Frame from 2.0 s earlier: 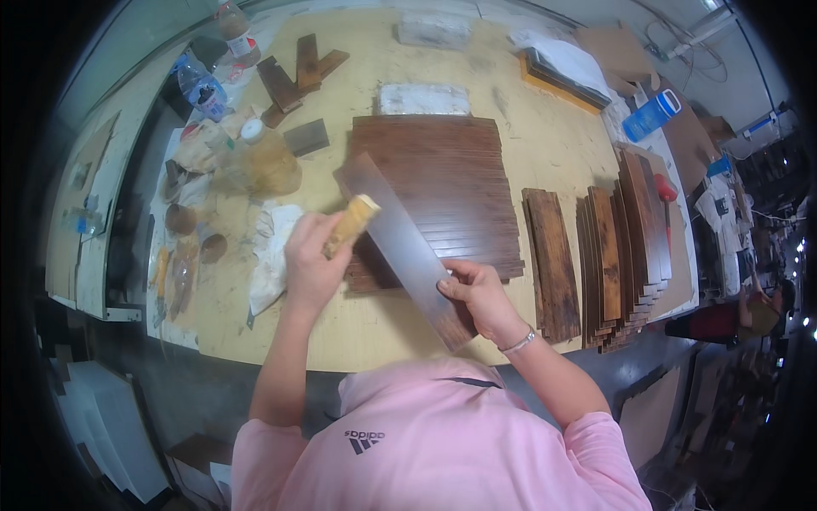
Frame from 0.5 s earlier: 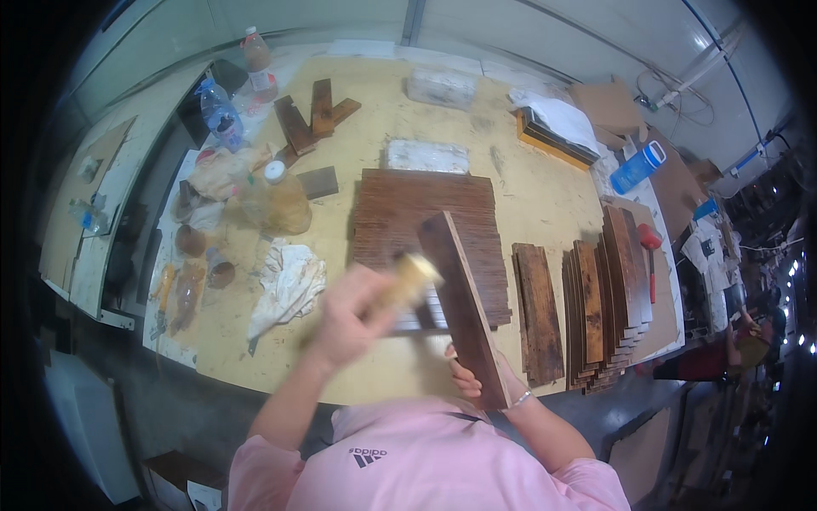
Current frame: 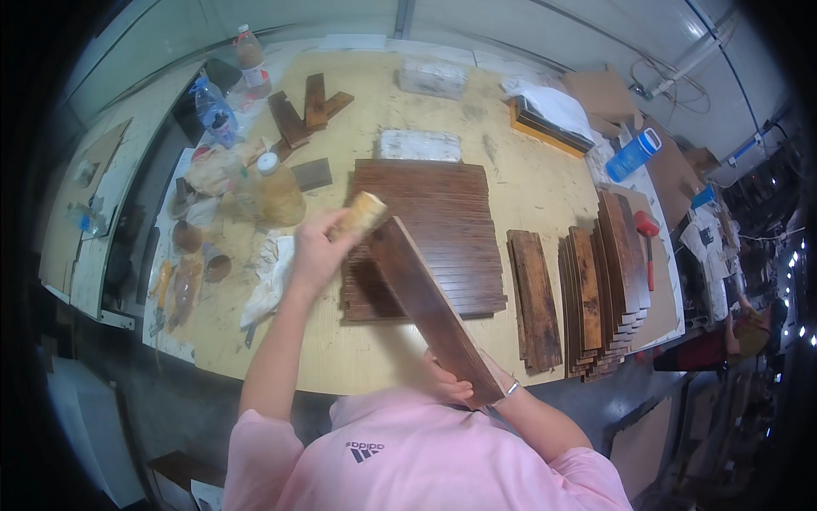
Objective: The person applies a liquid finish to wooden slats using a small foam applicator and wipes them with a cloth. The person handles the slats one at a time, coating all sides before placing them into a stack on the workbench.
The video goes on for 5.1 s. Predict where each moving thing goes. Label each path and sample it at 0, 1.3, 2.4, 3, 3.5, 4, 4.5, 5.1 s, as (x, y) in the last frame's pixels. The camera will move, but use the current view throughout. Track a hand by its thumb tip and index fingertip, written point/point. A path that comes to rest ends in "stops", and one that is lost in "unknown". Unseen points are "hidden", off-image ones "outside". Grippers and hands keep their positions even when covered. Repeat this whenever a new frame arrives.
brown wooden slat: (431, 310) (411, 301) (412, 279) (418, 296) (430, 302) (427, 307) stops
yellow foam applicator block: (356, 220) (300, 228) (300, 228) (300, 228) hidden hidden hidden hidden
stained white cloth: (269, 273) (369, 206) (386, 321) (394, 325) (321, 248) (291, 237) stops
thin metal blade: (249, 336) (249, 336) (249, 336) (249, 336) (249, 336) (271, 330) (387, 290) hidden
left hand: (357, 234)/(351, 214) (352, 205)/(358, 187) (408, 316)/(411, 306) (419, 342)/(421, 326) (317, 258)/(306, 236) (271, 341)/(266, 332) (376, 301)/(381, 293) (425, 345)/(431, 343)
right hand: (452, 339)/(430, 362) (441, 299)/(404, 315) (454, 303)/(416, 311) (465, 318)/(427, 326) (468, 309)/(428, 322) (457, 315)/(422, 338) (454, 362)/(442, 346) (463, 348)/(441, 347)

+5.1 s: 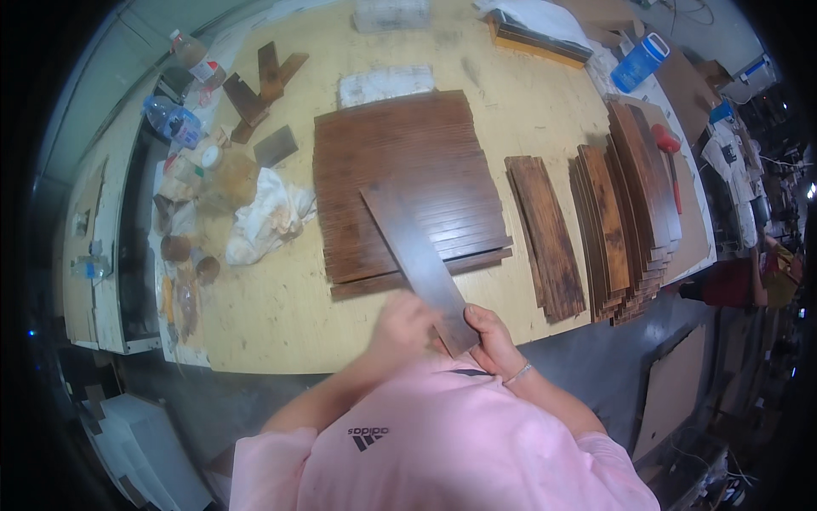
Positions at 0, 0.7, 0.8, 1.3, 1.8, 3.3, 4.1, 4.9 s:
brown wooden slat: (419, 266) (409, 245) (407, 246) (418, 241) (423, 240) (387, 222) (401, 239) (402, 268)
yellow foam applicator block: hidden hidden hidden hidden hidden (332, 276) (395, 314) (305, 206)
left hand: (424, 309)/(430, 305) (415, 331)/(418, 327) (362, 328)/(364, 322) (228, 295)/(227, 294) (234, 273)/(227, 266) (333, 296)/(324, 267) (381, 325)/(389, 302) (301, 229)/(294, 197)
right hand: (468, 306)/(444, 306) (452, 286)/(428, 288) (446, 287)/(430, 289) (442, 275)/(435, 281) (445, 267)/(437, 272) (420, 261)/(416, 276) (444, 281)/(438, 289) (452, 301)/(461, 302)

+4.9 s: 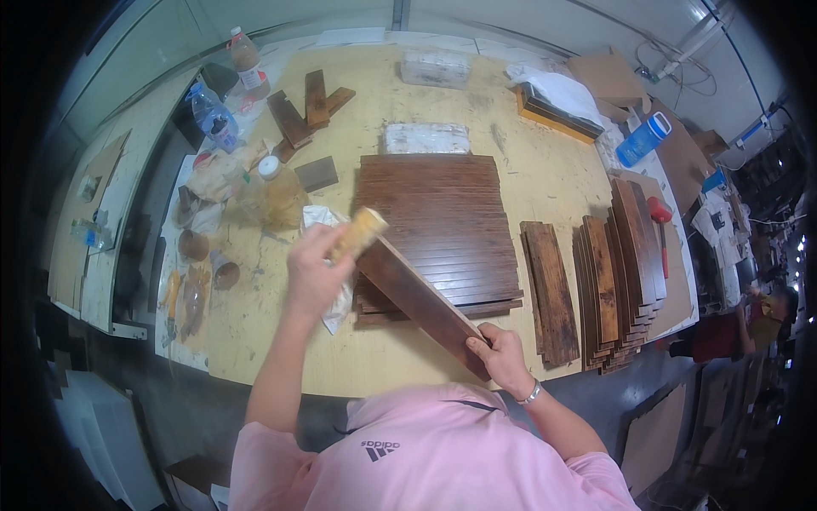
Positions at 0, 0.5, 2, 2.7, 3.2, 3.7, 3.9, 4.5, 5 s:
brown wooden slat: (425, 307) (431, 312) (541, 231) (559, 292) stops
dark mottled wooden slat: (440, 313) (440, 313) (440, 313) (444, 313) (404, 335) (417, 299) (418, 309) (443, 295) (429, 278)
yellow foam applicator block: (356, 236) (288, 263) (261, 267) stops
stained white cloth: (331, 268) (331, 268) (411, 354) (411, 345) (420, 318) (397, 281) (317, 248) (311, 261) (311, 261)
left hand: (348, 256)/(347, 226) (292, 274)/(285, 250) (392, 338)/(409, 334) (379, 326)/(394, 323) (449, 355)/(455, 333) (421, 312)/(435, 297) (307, 230)/(310, 218) (242, 255)/(240, 249) (265, 276)/(257, 264)
right hand: (468, 340)/(474, 342) (476, 347)/(483, 351) (543, 286)/(547, 263) (475, 326)/(482, 310) (458, 340)/(465, 339) (461, 332)/(463, 330) (465, 341)/(465, 338) (475, 334)/(474, 330) (459, 322)/(455, 316)

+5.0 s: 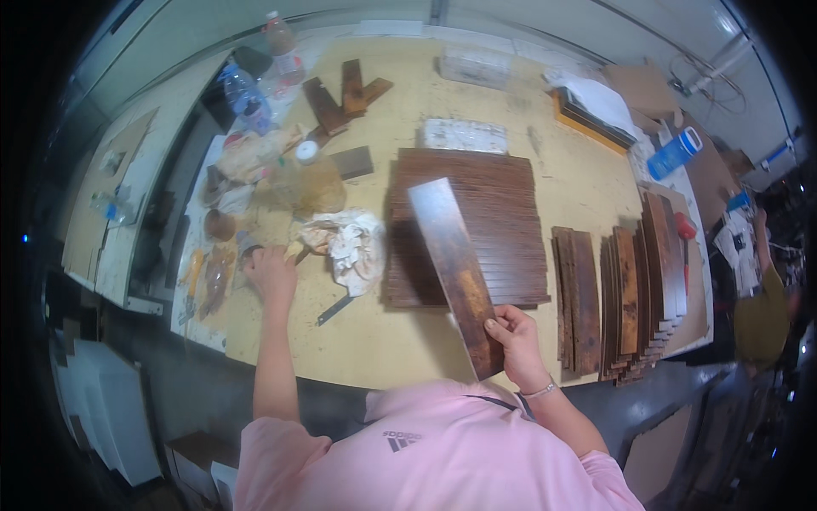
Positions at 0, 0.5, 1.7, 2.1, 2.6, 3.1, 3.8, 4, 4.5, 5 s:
dark mottled wooden slat: (460, 276) (477, 246) (451, 299) (491, 271) (464, 308) (464, 316) (458, 307) (473, 307) (482, 288) (526, 244)
yellow foam applicator block: (297, 252) (446, 329) (379, 215) (483, 331) (419, 226) (380, 228) (393, 224) (364, 247) (330, 249) (330, 249)
stained white cloth: (347, 248) (347, 248) (347, 248) (347, 248) (347, 248) (347, 248) (347, 248) (347, 248) (363, 246) (552, 219)
left hand: (292, 260)/(284, 247) (433, 340)/(437, 313) (380, 222)/(367, 203) (478, 337)/(481, 316) (421, 236)/(411, 215) (385, 236)/(375, 217) (393, 236)/(384, 218) (366, 257)/(358, 238) (353, 259)/(343, 232) (435, 217)/(437, 181)
right hand: (487, 322)/(484, 316) (490, 289)/(488, 281) (491, 347)/(491, 337) (491, 306)/(477, 312) (474, 341)/(450, 356) (479, 352)/(458, 373) (482, 341)/(457, 356) (489, 341)/(463, 355) (499, 316)/(463, 333) (526, 279)/(497, 283)

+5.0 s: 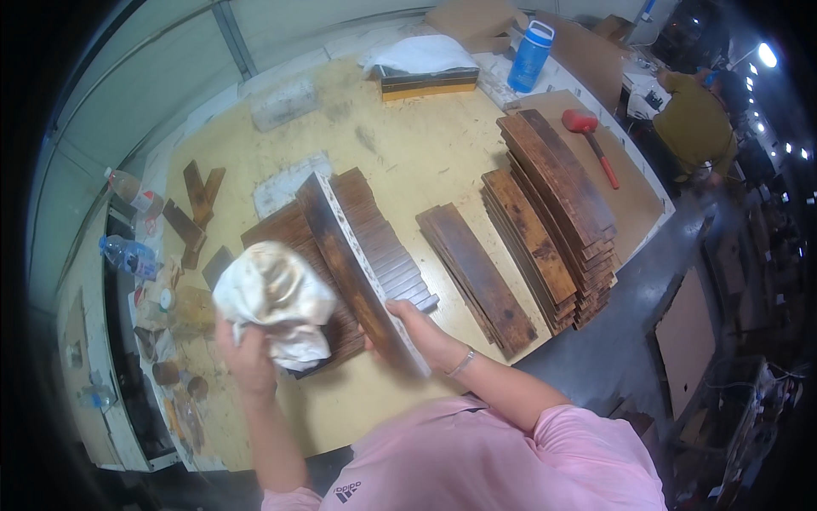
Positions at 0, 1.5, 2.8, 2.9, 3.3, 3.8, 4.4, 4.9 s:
dark mottled wooden slat: (359, 275) (468, 272) stops
golden-brown wooden slat: (370, 340) (370, 340) (336, 328) (333, 335) (379, 305) (363, 311) (345, 256) (356, 327)
stained white cloth: (277, 300) (271, 372) (325, 376) (326, 371) (288, 331) (292, 276) (377, 358) (242, 313)
left hand: (254, 313)/(241, 279) (274, 354)/(273, 340) (327, 354)/(322, 329) (332, 350)/(327, 325) (301, 327)/(289, 301) (308, 291)/(306, 263) (349, 337)/(352, 314) (244, 320)/(229, 298)
right hand: (384, 304)/(360, 323) (461, 312)/(464, 290) (375, 381)/(386, 342) (375, 385)/(384, 344) (395, 324)/(379, 339) (373, 300)/(345, 315) (373, 274)/(345, 295) (386, 329)/(363, 343)

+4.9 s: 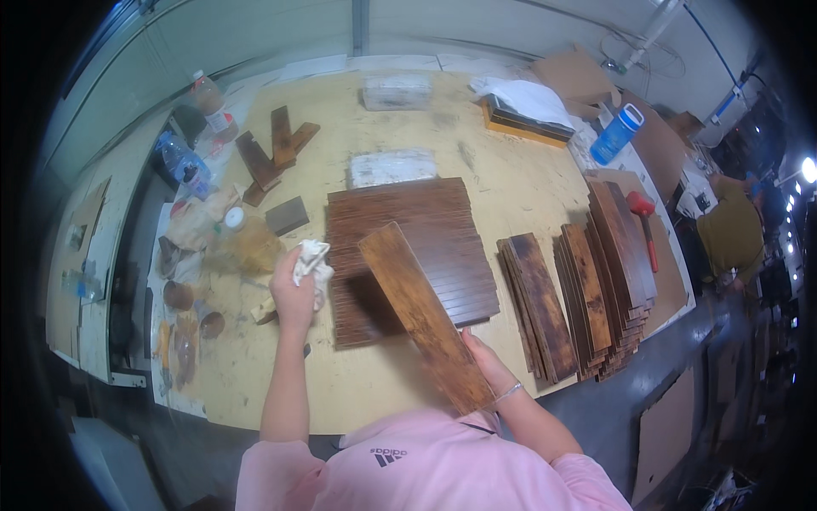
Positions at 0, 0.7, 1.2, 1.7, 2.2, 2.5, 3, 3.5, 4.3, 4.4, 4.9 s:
golden-brown wooden slat: (424, 318) (416, 349) (412, 359) (412, 366) (428, 366) (422, 367) (416, 369) stops
left hand: (310, 271)/(304, 244) (362, 289)/(362, 285) (352, 311)/(360, 315) (362, 339)/(366, 338) (186, 372)/(182, 368) (191, 379)/(187, 375) (190, 378)/(187, 375) (190, 375)/(186, 375) (186, 379)/(192, 383) stops
right hand: (462, 326)/(430, 334) (448, 362)/(437, 366) (449, 375)/(442, 374) (451, 374)/(451, 373) (448, 372)/(451, 370) (443, 372)/(446, 370) stops

